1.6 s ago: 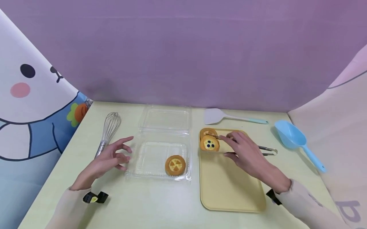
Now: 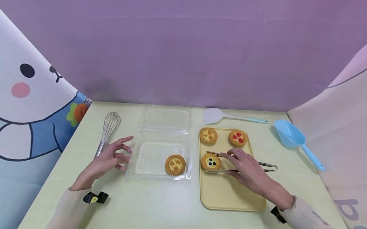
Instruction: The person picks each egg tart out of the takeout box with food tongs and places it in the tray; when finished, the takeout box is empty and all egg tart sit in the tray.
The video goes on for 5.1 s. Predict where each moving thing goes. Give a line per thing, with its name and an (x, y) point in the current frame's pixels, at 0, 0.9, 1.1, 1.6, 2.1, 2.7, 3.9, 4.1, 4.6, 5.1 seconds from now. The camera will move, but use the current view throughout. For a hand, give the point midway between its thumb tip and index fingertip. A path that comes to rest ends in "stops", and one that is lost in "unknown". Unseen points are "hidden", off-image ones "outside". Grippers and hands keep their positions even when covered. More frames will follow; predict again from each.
metal food tongs: (241, 164) (245, 163) (245, 164) (227, 155) (204, 151) (199, 145) (194, 140) (194, 140) (195, 140) (197, 139)
egg tart with yellow fruit pieces: (175, 165) (175, 165) (175, 165) (175, 165) (175, 165) (172, 156) (171, 149) (171, 149) (170, 148) (171, 144)
right hand: (222, 164) (226, 164) (225, 165) (208, 157) (188, 158) (183, 151) (181, 145) stops

